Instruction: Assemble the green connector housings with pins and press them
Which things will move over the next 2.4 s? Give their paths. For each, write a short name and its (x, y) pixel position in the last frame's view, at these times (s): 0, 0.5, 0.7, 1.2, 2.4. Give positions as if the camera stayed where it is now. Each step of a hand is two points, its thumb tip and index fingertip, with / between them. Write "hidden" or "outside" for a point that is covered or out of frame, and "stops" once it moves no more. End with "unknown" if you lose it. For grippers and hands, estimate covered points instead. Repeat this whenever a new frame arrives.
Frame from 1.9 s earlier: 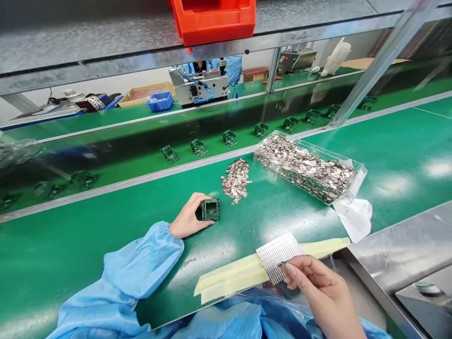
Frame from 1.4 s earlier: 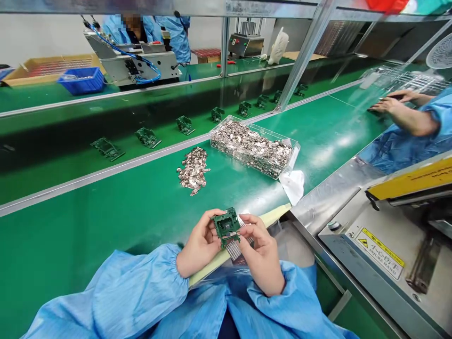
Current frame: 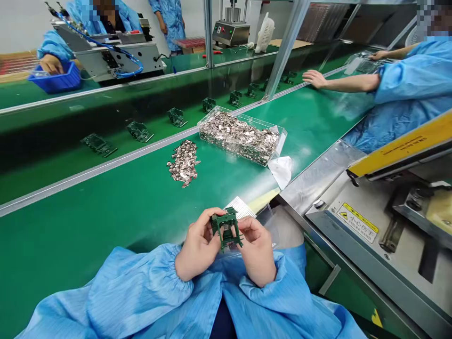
green connector housing: (226, 229) (245, 200) (245, 200) (243, 199) (246, 208)
left hand: (227, 229)/(225, 216) (251, 204)/(241, 191) (250, 204)/(242, 192) (247, 202)/(240, 190) (246, 213)/(246, 199)
right hand: (229, 227)/(234, 231) (253, 226)/(248, 232) (245, 221)/(241, 234) (239, 232)/(242, 244) (256, 218)/(261, 204)

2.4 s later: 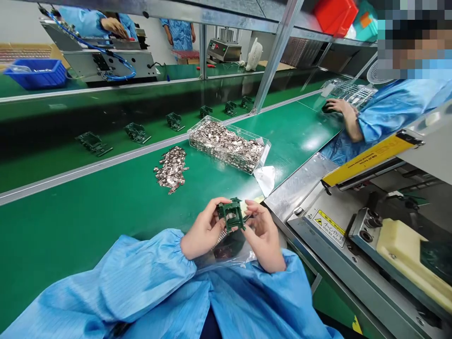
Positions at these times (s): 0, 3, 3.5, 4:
green connector housing: hidden hidden outside (109, 213)
left hand: (231, 219)/(232, 205) (45, 153)/(0, 145) outside (120, 231)/(87, 193)
right hand: (241, 224)/(246, 210) (179, 178)/(189, 180) unknown

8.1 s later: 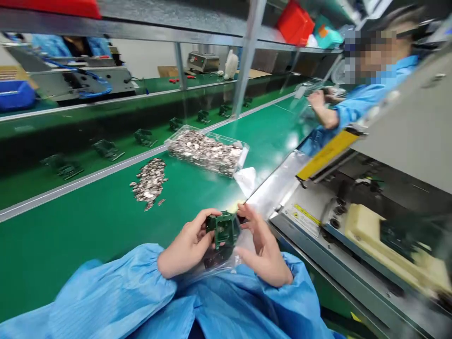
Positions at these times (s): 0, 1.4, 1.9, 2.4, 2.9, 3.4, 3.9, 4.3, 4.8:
green connector housing: hidden (272, 230) (275, 221) (24, 185) (38, 171) stops
green connector housing: (224, 229) (395, 234) stops
green connector housing: hidden hidden hidden hidden hidden outside (50, 251) (131, 234) (167, 240)
left hand: (217, 231)/(222, 217) (278, 242)/(287, 219) (271, 237)/(282, 209) (13, 187)/outside outside outside (66, 264)/(14, 238) (140, 249)/(125, 226) (172, 252)/(167, 228)

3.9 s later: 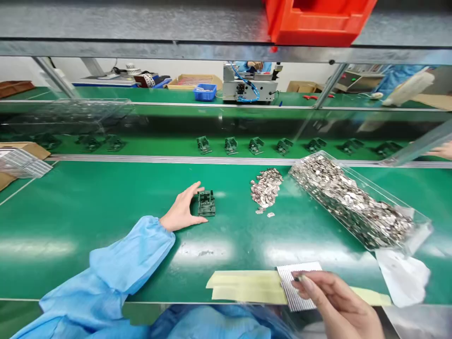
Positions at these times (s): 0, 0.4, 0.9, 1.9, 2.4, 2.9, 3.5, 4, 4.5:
green connector housing: (206, 203) (266, 243) (296, 280) (315, 311) (344, 288) (344, 283) (360, 305) (367, 319) hidden
left hand: (207, 217)/(200, 184) (271, 265)/(263, 230) (299, 300)/(300, 267) (311, 306)/(311, 285) (345, 291)/(343, 270) (346, 288)/(343, 268) (348, 305)/(355, 289) (353, 316)/(359, 298) unknown

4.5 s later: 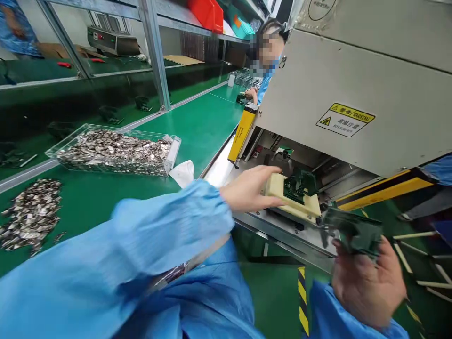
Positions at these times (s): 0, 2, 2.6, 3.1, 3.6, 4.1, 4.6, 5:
green connector housing: (299, 186) outside outside stops
green connector housing: hidden hidden hidden hidden outside outside (15, 287) (33, 287)
right hand: (347, 253)/(365, 229) (115, 219)/(122, 213) (79, 224)/(78, 229) unknown

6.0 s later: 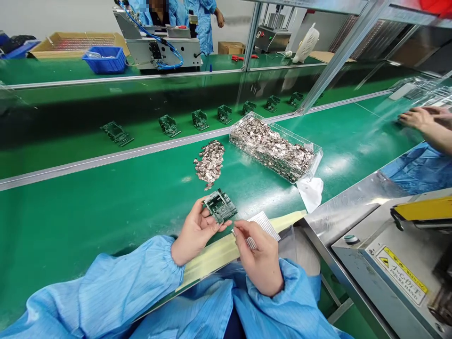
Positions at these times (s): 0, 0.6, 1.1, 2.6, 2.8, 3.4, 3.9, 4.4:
green connector housing: (220, 206) (225, 217) (223, 225) (275, 217) (275, 216) (277, 220) (281, 226) (337, 281)
left hand: (224, 221)/(215, 203) (224, 231)/(220, 207) (221, 228)/(221, 213) (273, 223)/(270, 207) (271, 221)/(270, 205) (274, 224)/(271, 209) (272, 229)/(276, 217) (310, 273)/(331, 250)
right hand: (239, 231)/(232, 227) (234, 227)/(232, 226) (230, 225)/(230, 226) (274, 239)/(265, 250) (266, 243)/(258, 253) (291, 237)/(286, 233) (278, 225)/(283, 233) (338, 314)/(365, 272)

